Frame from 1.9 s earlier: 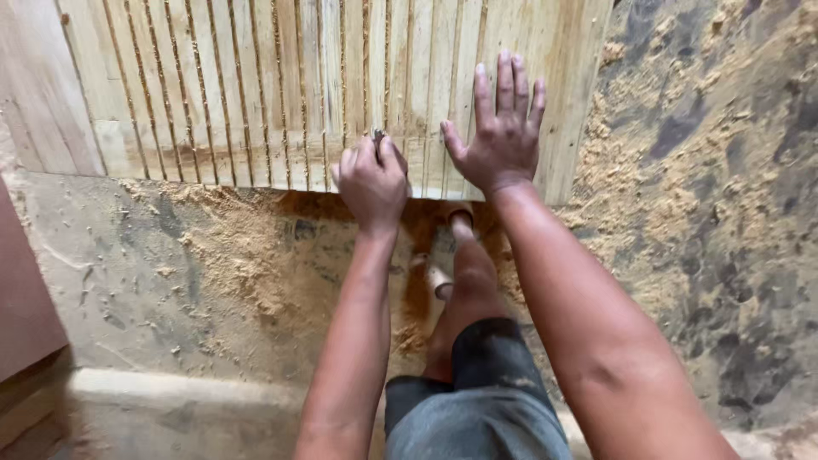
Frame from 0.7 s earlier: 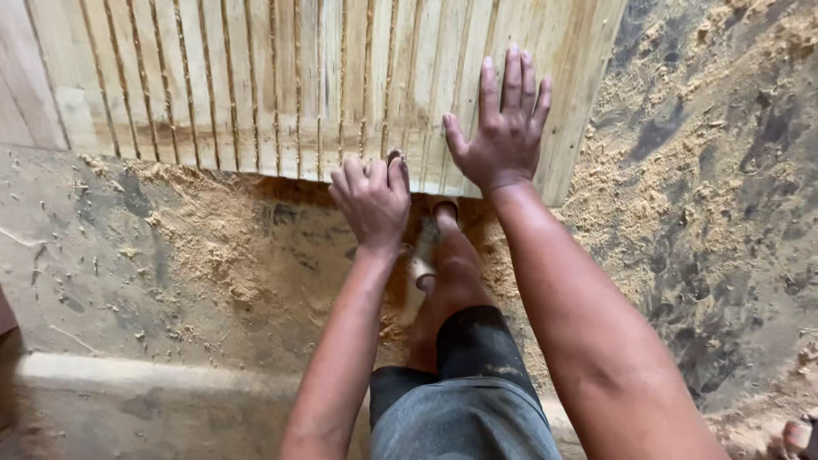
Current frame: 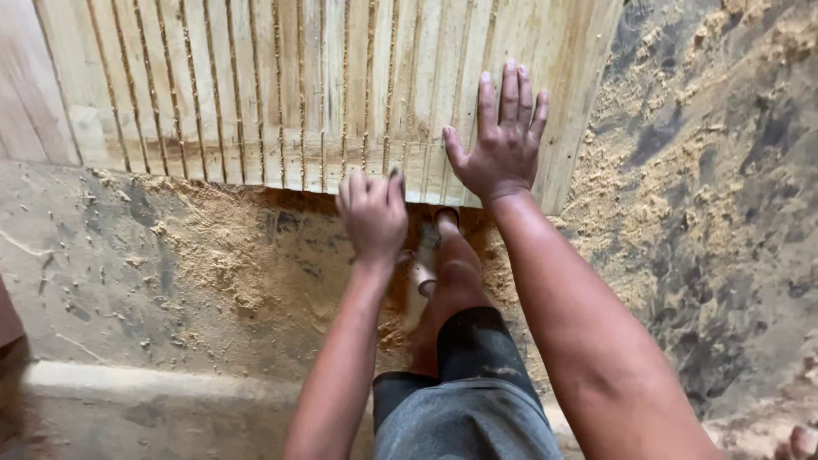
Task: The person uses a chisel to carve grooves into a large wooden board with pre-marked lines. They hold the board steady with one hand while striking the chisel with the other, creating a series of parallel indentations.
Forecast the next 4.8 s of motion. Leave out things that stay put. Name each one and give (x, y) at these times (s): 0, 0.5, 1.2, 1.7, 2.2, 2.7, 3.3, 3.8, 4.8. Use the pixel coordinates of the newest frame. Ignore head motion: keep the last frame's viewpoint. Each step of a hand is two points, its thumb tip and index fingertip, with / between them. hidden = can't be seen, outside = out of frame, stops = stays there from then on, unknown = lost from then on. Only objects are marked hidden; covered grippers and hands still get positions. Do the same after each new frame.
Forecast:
folded dark red sandpaper: (395, 175) (394, 171) (398, 153) (398, 164) (378, 201) (383, 174) (388, 172) (393, 146) (398, 173)
left hand: (399, 176)/(392, 190) (392, 156)/(383, 168) (399, 152)/(393, 165) (399, 156)/(388, 173) (380, 207)/(379, 223) (385, 181)/(380, 190) (388, 167)/(387, 166) (389, 152)/(395, 160) (272, 27)/outside
right hand: (450, 128)/(491, 77) (452, 127)/(491, 78) (452, 125)/(492, 76) (451, 127)/(492, 77) (449, 127)/(487, 78) (449, 127)/(489, 74) (451, 124)/(489, 79) (455, 128)/(492, 81) (458, 148)/(496, 129)

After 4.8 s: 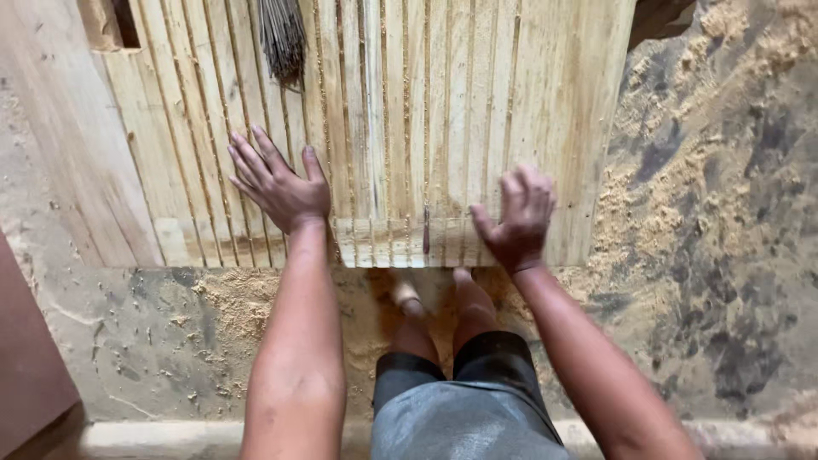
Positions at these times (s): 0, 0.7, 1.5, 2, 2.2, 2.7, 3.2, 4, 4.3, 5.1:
folded dark red sandpaper: (426, 233) (429, 190) (429, 216) (434, 160) (435, 194) (427, 158) (430, 94) (419, 163) outside outside
left hand: (306, 140)/(251, 125) (308, 129)/(254, 114) (308, 132)/(255, 117) (310, 136)/(260, 120) (311, 136)/(262, 120) (309, 133)/(257, 120) (308, 134)/(256, 117) (303, 127)/(250, 110) (306, 123)/(248, 104) (301, 22)/outside
right hand: (473, 204)/(501, 182) (429, 190)/(430, 198) (429, 206)/(435, 209) (432, 164)/(444, 161) (436, 192)/(437, 193) (432, 159)/(428, 159) (432, 101)/(429, 101) (424, 142)/(420, 156) outside (480, 79)/(514, 47)

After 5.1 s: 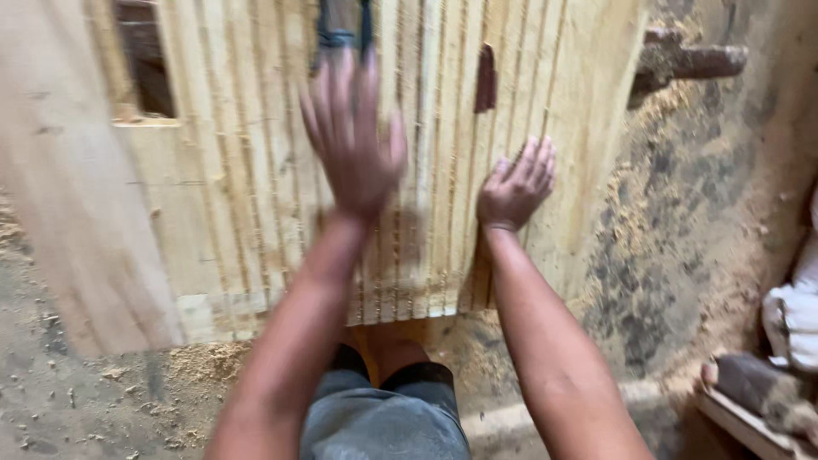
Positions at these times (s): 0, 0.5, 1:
chisel with dark wooden handle: (366, 26) (371, 73) (411, 114)
left hand: (381, 118)/(363, 72) (375, 74)/(369, 51) (390, 75)/(379, 84)

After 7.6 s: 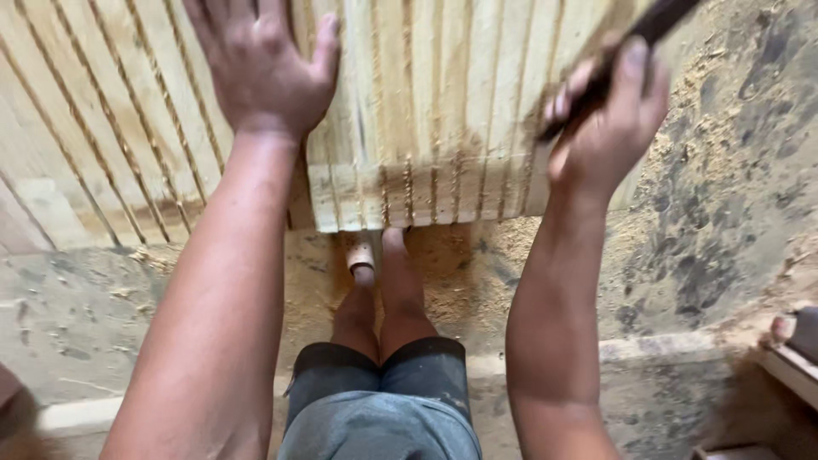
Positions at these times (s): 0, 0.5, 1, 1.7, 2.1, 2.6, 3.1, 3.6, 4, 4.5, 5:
folded dark red sandpaper: hidden hidden hidden (442, 88) (441, 136) (441, 113) (443, 107) (448, 54) (447, 32) outside outside
chisel with dark wooden handle: (626, 54) outside outside stops
left hand: (333, 22)/outside (318, 0)/outside outside outside outside outside outside outside outside outside outside
right hand: (633, 55)/(600, 59) outside unknown

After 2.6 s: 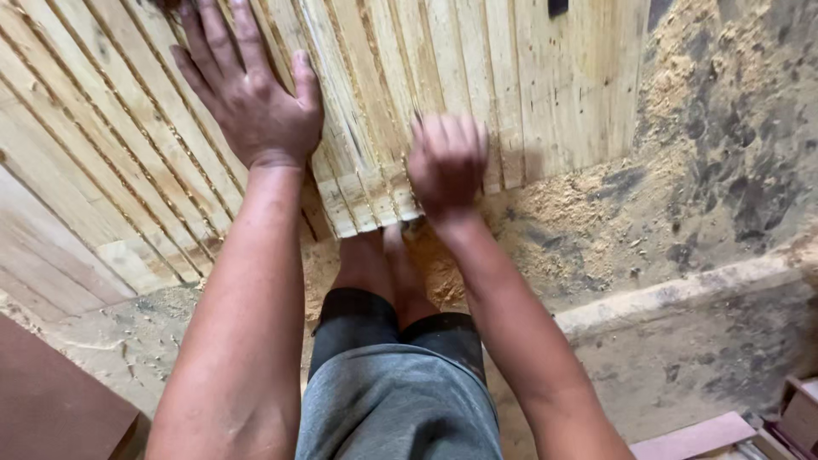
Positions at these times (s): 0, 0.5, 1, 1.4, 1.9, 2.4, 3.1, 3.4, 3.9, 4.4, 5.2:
folded dark red sandpaper: (418, 119) (418, 113) (407, 69) (401, 51) outside outside (425, 156) (439, 177) (431, 123) (422, 97) (429, 106)
left hand: (298, 54)/outside (299, 53)/outside (302, 49)/outside (300, 51)/outside (295, 41)/outside (292, 32)/outside (300, 29)/outside (296, 30)/outside (293, 45)/outside (299, 45)/outside (304, 41)/outside
right hand: (425, 134)/(429, 151) (425, 135)/(428, 152) (413, 90)/(415, 109) (408, 72)/(413, 86) outside/(397, 12) outside (425, 165)/(437, 187) (430, 173)/(439, 182) (428, 124)/(436, 137) (426, 115)/(432, 125) (425, 96)/(431, 110)

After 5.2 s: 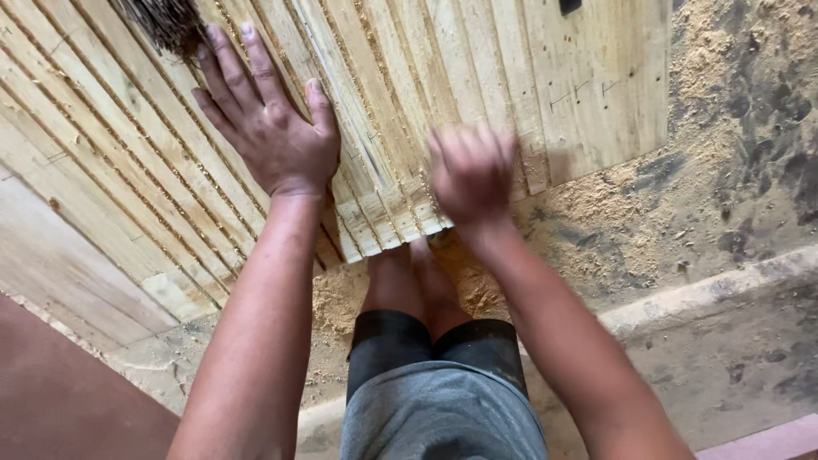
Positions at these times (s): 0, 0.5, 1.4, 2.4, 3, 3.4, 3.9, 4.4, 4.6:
folded dark red sandpaper: (433, 134) (432, 134) (433, 129) (431, 123) (450, 183) (460, 206) (459, 199) (449, 149) (465, 195)
left hand: (309, 88)/(241, 34) (310, 88)/(242, 34) (315, 86)/(246, 33) (317, 85)/(249, 33) (312, 86)/(246, 34) (320, 89)/(250, 36) (316, 90)/(249, 40) (318, 90)/(252, 49) (318, 87)/(250, 48)
right hand: (428, 125)/(436, 137) (430, 130)/(438, 142) (424, 121)/(433, 134) (419, 101)/(432, 117) (439, 167)/(451, 181) (453, 198)/(465, 212) (454, 196)/(468, 209) (452, 169)/(463, 180) (459, 188)/(477, 202)

